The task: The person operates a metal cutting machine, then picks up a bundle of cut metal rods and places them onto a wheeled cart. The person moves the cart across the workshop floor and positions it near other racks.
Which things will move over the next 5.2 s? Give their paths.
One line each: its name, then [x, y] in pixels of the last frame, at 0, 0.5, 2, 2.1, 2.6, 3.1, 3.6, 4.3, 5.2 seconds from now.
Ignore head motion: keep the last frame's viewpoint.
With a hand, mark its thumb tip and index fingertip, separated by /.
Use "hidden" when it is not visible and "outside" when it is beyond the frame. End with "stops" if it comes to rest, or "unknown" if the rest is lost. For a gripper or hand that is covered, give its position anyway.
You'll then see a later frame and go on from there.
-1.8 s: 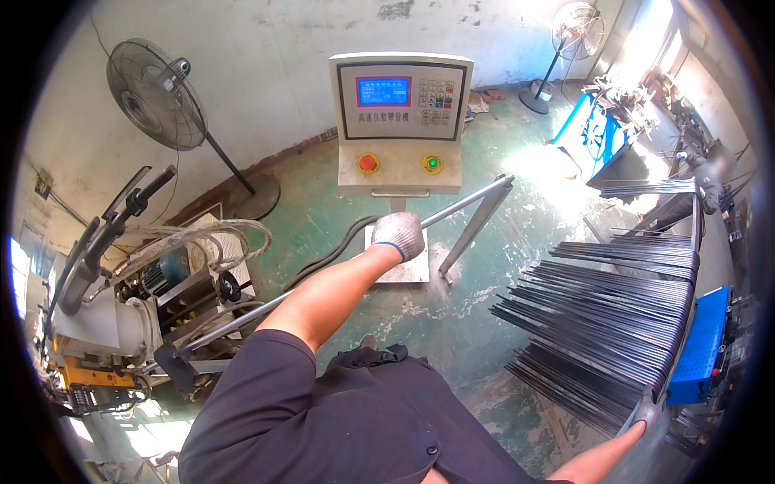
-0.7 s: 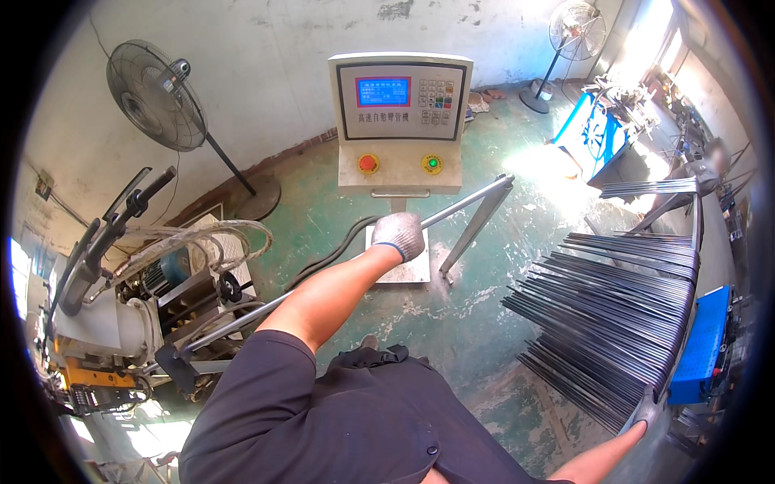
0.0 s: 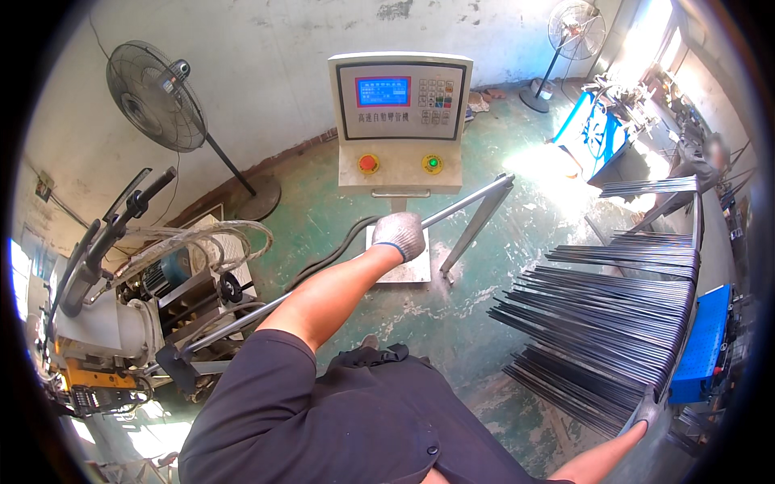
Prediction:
left hand: [414, 236]/[412, 231] [415, 236]/[413, 232] [416, 235]/[414, 233] [414, 234]/[413, 234] [394, 260]/[396, 244] [329, 331]/[317, 311] [319, 446]/[321, 443] [281, 448]/[286, 448] [228, 434]/[232, 431]
right hand: [650, 385]/[666, 391] [651, 387]/[668, 391] [652, 388]/[666, 395] [650, 388]/[663, 396] [513, 312]/[523, 300] [328, 280]/[313, 258] [328, 258]/[343, 259] [297, 277]/[308, 280] [261, 318]/[271, 310]

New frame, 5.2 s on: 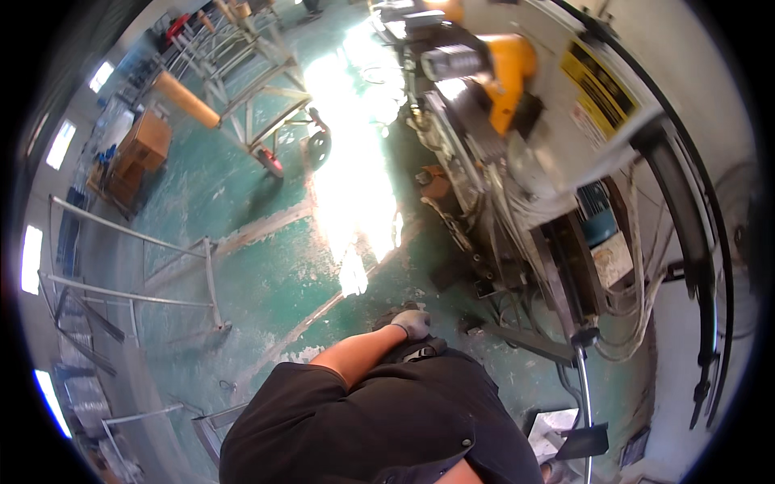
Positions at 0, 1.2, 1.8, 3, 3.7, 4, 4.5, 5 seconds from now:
wheeled metal frame cart: [248, 85] [248, 85] [248, 85] [236, 76] [236, 74] [236, 74] [237, 76] [240, 81]
left hand: [425, 331]/[425, 327] [241, 167]/[241, 167] [157, 92]/[154, 94] [152, 92]/[151, 96] [154, 87]/[152, 90] [154, 86]/[153, 89] [154, 86]/[153, 90] [149, 100]/[149, 103]
right hand: [577, 447]/[579, 450] [361, 161]/[367, 165] [277, 58]/[281, 56] [255, 31]/[257, 32] [255, 29]/[257, 30] [255, 29]/[258, 30] [257, 30]/[260, 31] [261, 31]/[264, 32]

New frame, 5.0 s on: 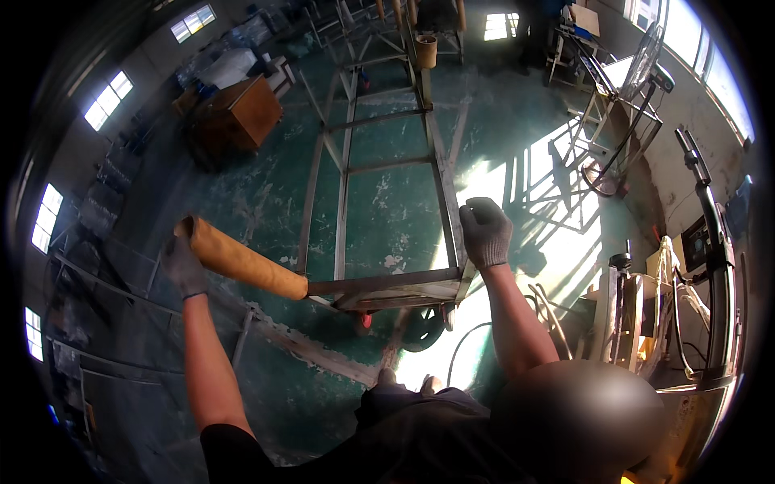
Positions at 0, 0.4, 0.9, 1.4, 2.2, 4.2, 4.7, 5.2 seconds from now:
wheeled metal frame cart: [381, 194] [381, 210] [385, 216] [386, 226] [384, 254] [396, 254] [399, 230] [387, 233]
left hand: [179, 230]/[183, 222] [171, 271]/[175, 257] [169, 283]/[172, 271] [163, 311]/[168, 296] [162, 380]/[164, 360] [227, 326]/[227, 322] [231, 283]/[232, 280] [200, 284]/[203, 281]
right hand: [466, 205]/[470, 205] [499, 230]/[498, 231] [500, 247]/[498, 247] [506, 269]/[503, 268] [519, 330]/[516, 327] [476, 349]/[481, 355] [483, 346]/[486, 353] [497, 338]/[495, 344]

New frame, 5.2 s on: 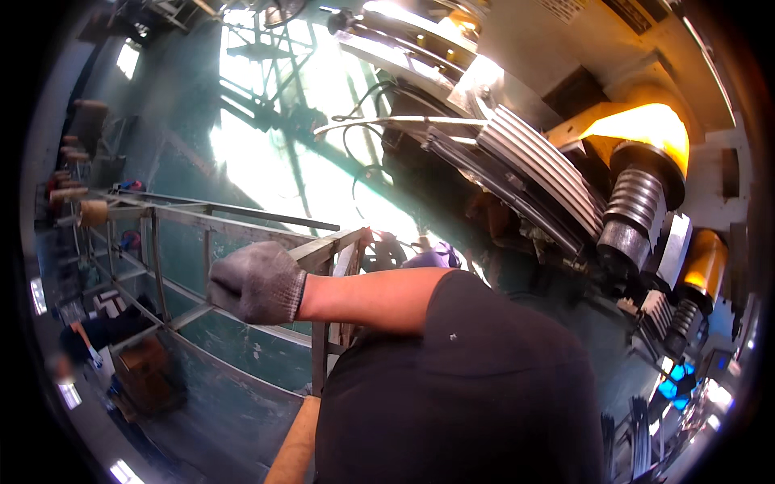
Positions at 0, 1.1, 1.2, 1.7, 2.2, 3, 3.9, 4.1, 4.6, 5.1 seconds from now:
wheeled metal frame cart: [218, 272] [150, 313] [149, 309] [152, 314] [154, 318] [154, 301] [168, 310] [169, 314] [164, 325] [142, 341]
left hand: [212, 461]/[213, 456] [202, 483]/[207, 483] [194, 478]/[200, 478] [168, 452]/[176, 450] [150, 436]/[155, 434] [149, 433]/[155, 434] [162, 451]/[168, 450] [168, 456]/[174, 456] [170, 456]/[175, 457] [139, 438]/[145, 437]
right hand: [222, 285]/[233, 285] [187, 238]/[188, 236] [181, 239]/[182, 238] [159, 237]/[170, 232] [144, 221]/[154, 217] [139, 226]/[149, 222] [144, 233]/[155, 226] [147, 235]/[157, 228] [142, 232]/[151, 226] [139, 218]/[142, 213]

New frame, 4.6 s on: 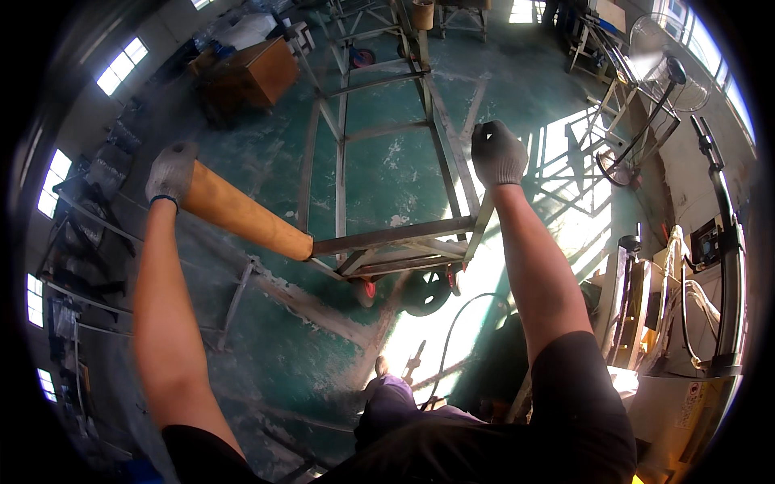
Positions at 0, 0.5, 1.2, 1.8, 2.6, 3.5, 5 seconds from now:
wheeled metal frame cart: [385, 155] [342, 114] [311, 84] [304, 85] [321, 75] [317, 57] [310, 34]
left hand: [189, 145]/[186, 149] [205, 99]/[205, 107] [210, 70]/[209, 77] [207, 69]/[206, 73] [212, 65]/[209, 73] [232, 41]/[229, 47] [252, 31]/[250, 34]
right hand: [479, 125]/[483, 133] [466, 104]/[468, 105] [440, 72]/[440, 70] [439, 69]/[438, 67] [443, 77]/[443, 74] [426, 53]/[427, 52] [388, 30]/[388, 29]

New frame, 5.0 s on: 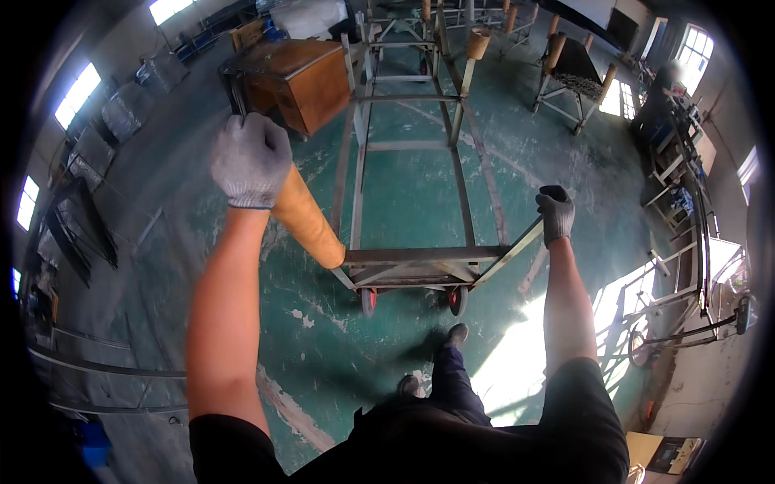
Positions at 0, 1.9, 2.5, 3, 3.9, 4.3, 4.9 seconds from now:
wheeled metal frame cart: [409, 169] [453, 111] [434, 103] [415, 117] [408, 127] [417, 113] [437, 76]
right hand: [540, 196]/[540, 191] [498, 128]/[498, 136] [509, 135]/[508, 142] [524, 152]/[522, 158] [532, 163]/[529, 169] [520, 143]/[518, 151] [500, 113]/[500, 120]

